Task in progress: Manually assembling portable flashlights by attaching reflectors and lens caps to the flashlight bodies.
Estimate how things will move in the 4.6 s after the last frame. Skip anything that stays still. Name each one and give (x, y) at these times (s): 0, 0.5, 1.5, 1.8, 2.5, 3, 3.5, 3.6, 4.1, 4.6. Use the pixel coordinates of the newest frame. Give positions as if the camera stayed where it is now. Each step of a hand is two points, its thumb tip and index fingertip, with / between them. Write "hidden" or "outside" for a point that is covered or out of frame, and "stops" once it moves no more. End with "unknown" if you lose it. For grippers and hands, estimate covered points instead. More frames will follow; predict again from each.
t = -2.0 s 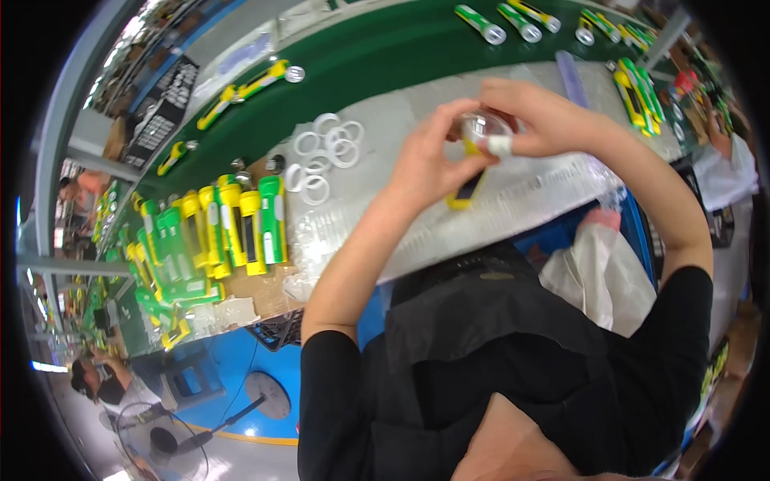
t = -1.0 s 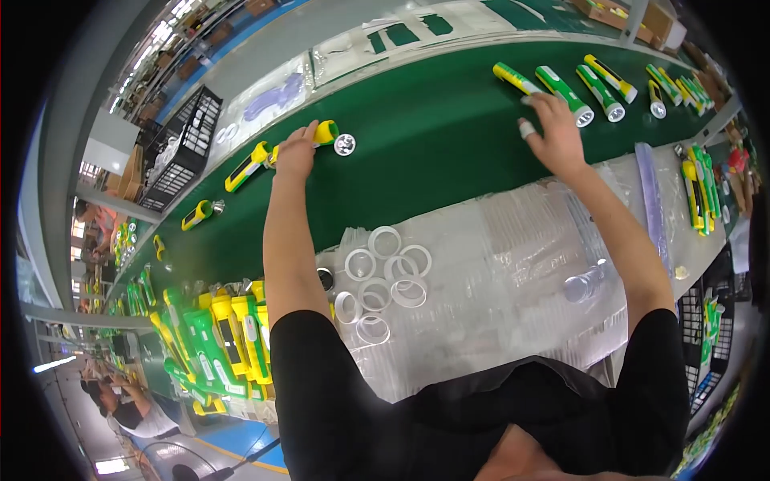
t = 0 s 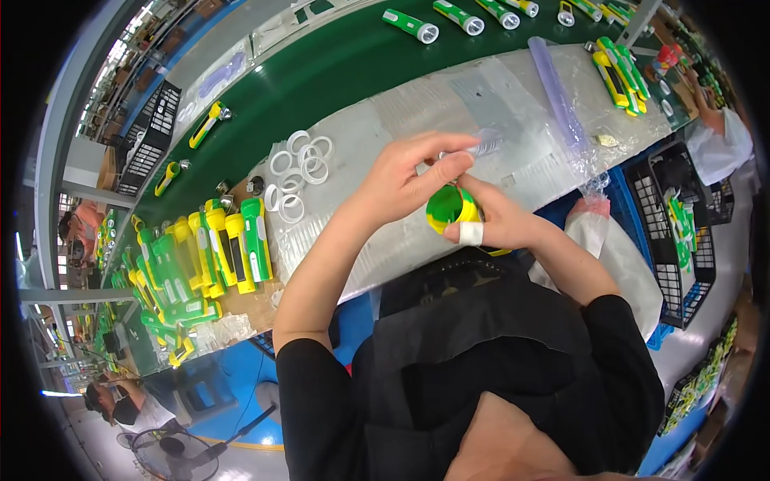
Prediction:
yellow and green flashlight: (457, 216) (484, 225) (474, 211) (413, 234) (379, 161) (392, 168) (414, 180) (422, 178) stops
white lens cap ring: (315, 170) (315, 170) (315, 170) (315, 170) (338, 143) (384, 150) (438, 140) (446, 140) stops
left hand: (459, 167)/(472, 146) (451, 193)/(465, 177) (449, 197)/(458, 166) (421, 207)/(435, 177) (352, 157)/(331, 136) (403, 184)/(389, 149) (451, 176)/(436, 139) (457, 172)/(444, 139) (458, 163)/(447, 136) (456, 159)/(445, 133)
right hand: (445, 229)/(434, 187) (453, 199)/(435, 183) (457, 191)/(443, 178) (417, 209)/(404, 199) (398, 159)/(387, 141) (397, 166)/(382, 135) (461, 159)/(436, 123) (476, 153)/(446, 129) (456, 154)/(472, 121) (451, 154)/(456, 120)

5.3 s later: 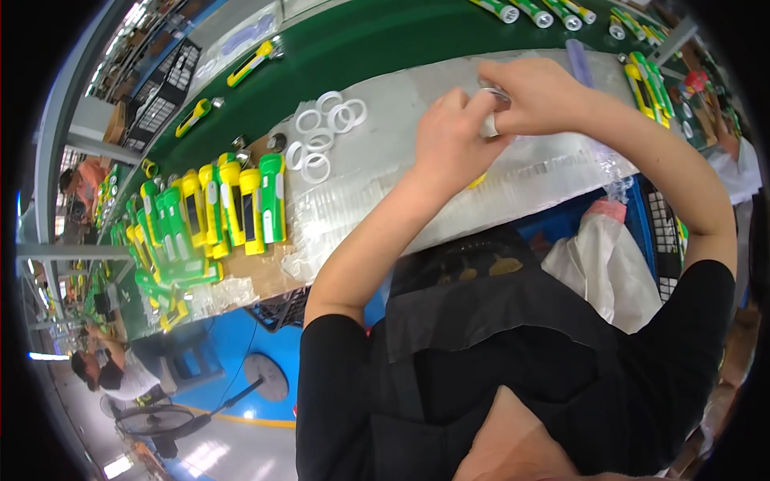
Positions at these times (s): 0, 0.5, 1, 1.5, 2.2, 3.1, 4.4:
yellow and green flashlight: (484, 144) (487, 146) (485, 145) (481, 181) outside outside outside
yellow and green flashlight: (250, 64) (250, 64) (250, 64) (250, 64) (264, 51) (536, 174) (573, 188)
white lens cap ring: (493, 108) (501, 114) (500, 111) (514, 141) (481, 7) (406, 1) (406, 1)
left hand: (504, 133)/(495, 109) (502, 139)/(497, 115) (500, 140)/(494, 113) (514, 202)/(509, 172) (267, 68)/(255, 49) (488, 120)/(493, 99) (494, 160)/(497, 119)
right hand: (499, 113)/(494, 84) (495, 134)/(501, 100) (491, 134)/(491, 103) (499, 154)/(479, 120) (483, 15)/outside (515, 179)/(486, 158) (561, 173)/(532, 160)

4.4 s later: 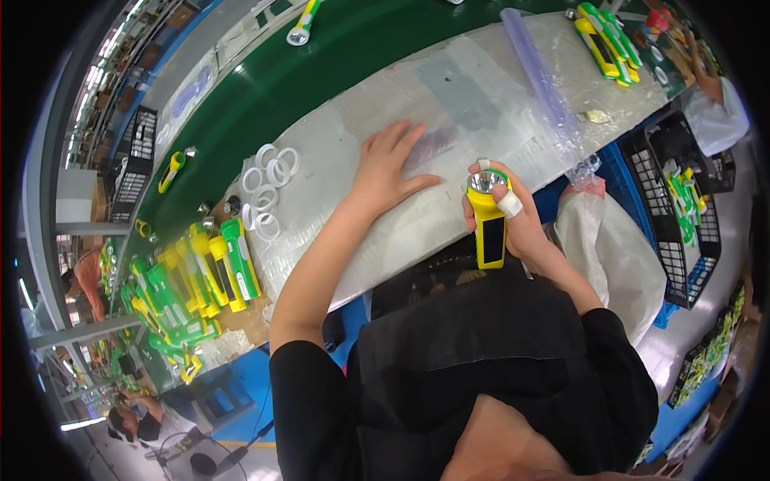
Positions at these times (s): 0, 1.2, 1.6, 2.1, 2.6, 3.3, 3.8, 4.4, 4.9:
yellow and green flashlight: (488, 220) (354, 291) (270, 251) (283, 242) (290, 250) (323, 234) (349, 218) (343, 228) (360, 215)
white lens cap ring: (267, 226) (267, 226) (265, 228) (299, 193) (320, 188) (362, 170) (371, 154) (370, 160) (374, 153)
left hand: (435, 173)/(427, 129) (368, 241)/(386, 209) (281, 218)/(247, 211) (314, 209)/(292, 194) (347, 216)/(326, 185) (391, 193)/(366, 168) (388, 178)/(369, 156) stops
right hand: (496, 183)/(468, 170) (375, 236)/(365, 226) (313, 190)/(305, 167) (327, 196)/(315, 166) (346, 183)/(318, 132) (396, 167)/(361, 152) (387, 155)/(406, 118) (378, 185)/(384, 137) (387, 150)/(403, 118)

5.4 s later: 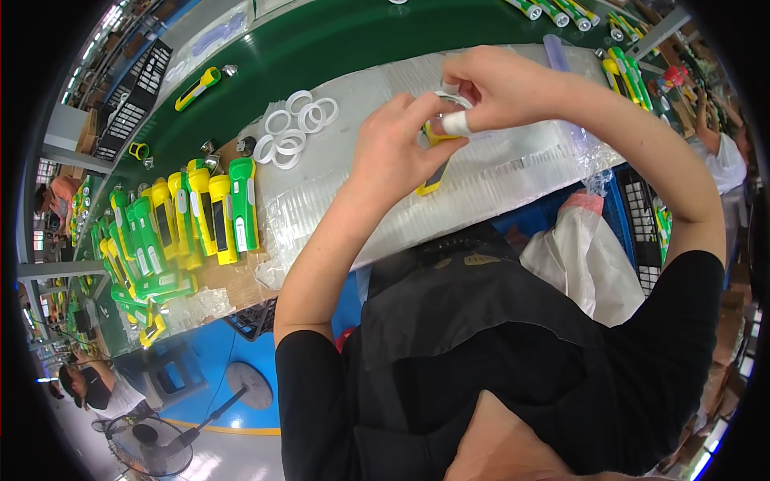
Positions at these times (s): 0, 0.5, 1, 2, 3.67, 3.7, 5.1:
yellow and green flashlight: (439, 154) (442, 153) (458, 191) outside stops
yellow and green flashlight: (197, 89) (197, 89) (197, 89) (244, 8) (515, 195) (515, 194) (408, 109)
white lens cap ring: (450, 112) (454, 111) (511, 153) outside stops
white lens cap ring: (312, 117) (312, 117) (312, 117) (312, 117) (312, 117) (312, 117) (384, 95)
left hand: (462, 144)/(451, 118) (454, 137)/(445, 111) (494, 198)/(491, 159) (285, 43)/(266, 34) (455, 149)/(449, 117) (457, 151)/(453, 118) (393, 127)/(371, 106)
right hand: (462, 120)/(469, 94) (447, 130)/(451, 101) (485, 147)/(467, 123) (386, 44)/(380, 36) (499, 163)/(474, 154) (499, 162)/(475, 153) (386, 124)/(376, 102)

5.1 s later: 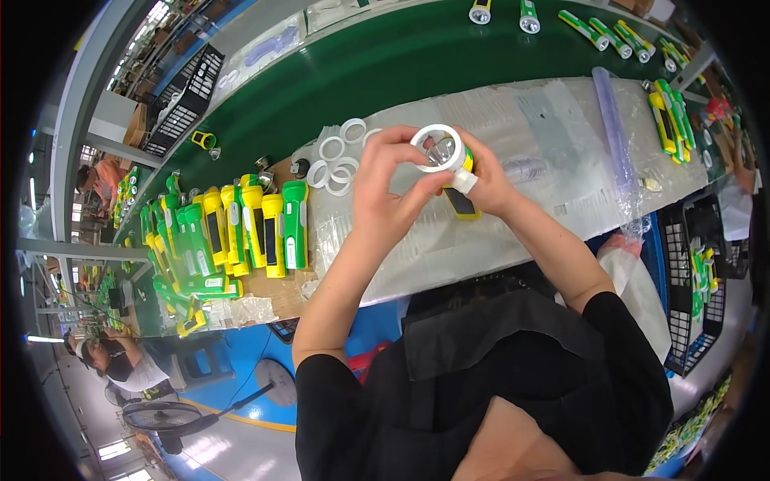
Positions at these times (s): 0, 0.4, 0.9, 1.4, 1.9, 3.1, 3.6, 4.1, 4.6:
yellow and green flashlight: (457, 180) (471, 192) (489, 202) (491, 199) (487, 203) (456, 116) (461, 22) (491, 31) (491, 31)
yellow and green flashlight: (295, 225) (295, 225) (295, 225) (295, 225) (295, 225) (295, 225) (295, 217) (429, 205) (518, 269)
white lens cap ring: (437, 148) (445, 155) (497, 158) (500, 156) (497, 158) (482, 96) (472, 40) (494, 41) (494, 41)
left hand: (444, 175)/(423, 154) (449, 190)/(447, 157) (500, 186)/(494, 158) (509, 179)/(504, 154) (508, 176)/(497, 146) (482, 132)/(463, 97) (316, 222)/(296, 197) (439, 216)/(415, 178) (484, 179)/(502, 186)
right hand: (438, 169)/(429, 144) (460, 161)/(434, 131) (517, 173)/(491, 143) (512, 159)/(513, 137) (487, 150)/(513, 124) (485, 81)/(478, 77) (475, 42)/(477, 22) (420, 182)/(419, 147) (507, 253)/(491, 224)

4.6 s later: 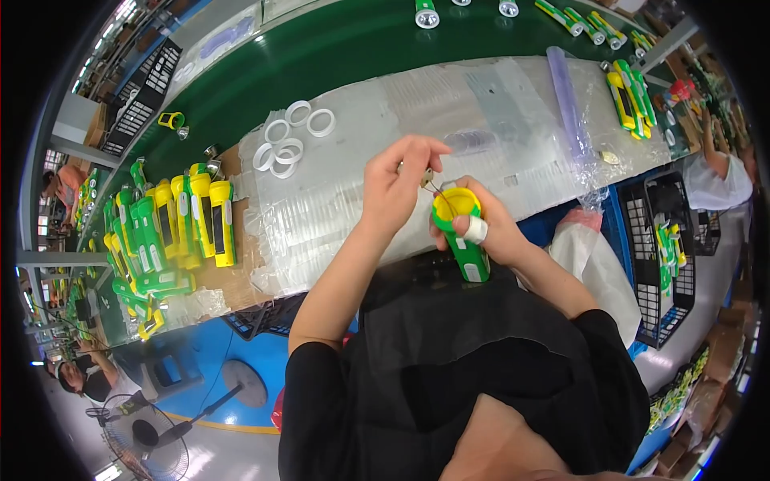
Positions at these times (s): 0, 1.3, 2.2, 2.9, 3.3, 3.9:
yellow and green flashlight: (463, 234) (491, 209) (408, 158) (405, 136) (414, 142) (432, 145)
white lens cap ring: (320, 121) (320, 121) hidden (378, 108) (398, 114) (444, 112)
left hand: (423, 145)/(443, 154) (457, 162)/(457, 127) (356, 116)/(350, 89) (396, 144)/(387, 118) (410, 154)/(402, 123) (454, 145)/(441, 115)
right hand: (451, 220)/(435, 195) (489, 172)/(463, 163) (402, 138)/(388, 122) (392, 127)/(383, 105) (409, 133)/(398, 80) (470, 125)/(452, 103)

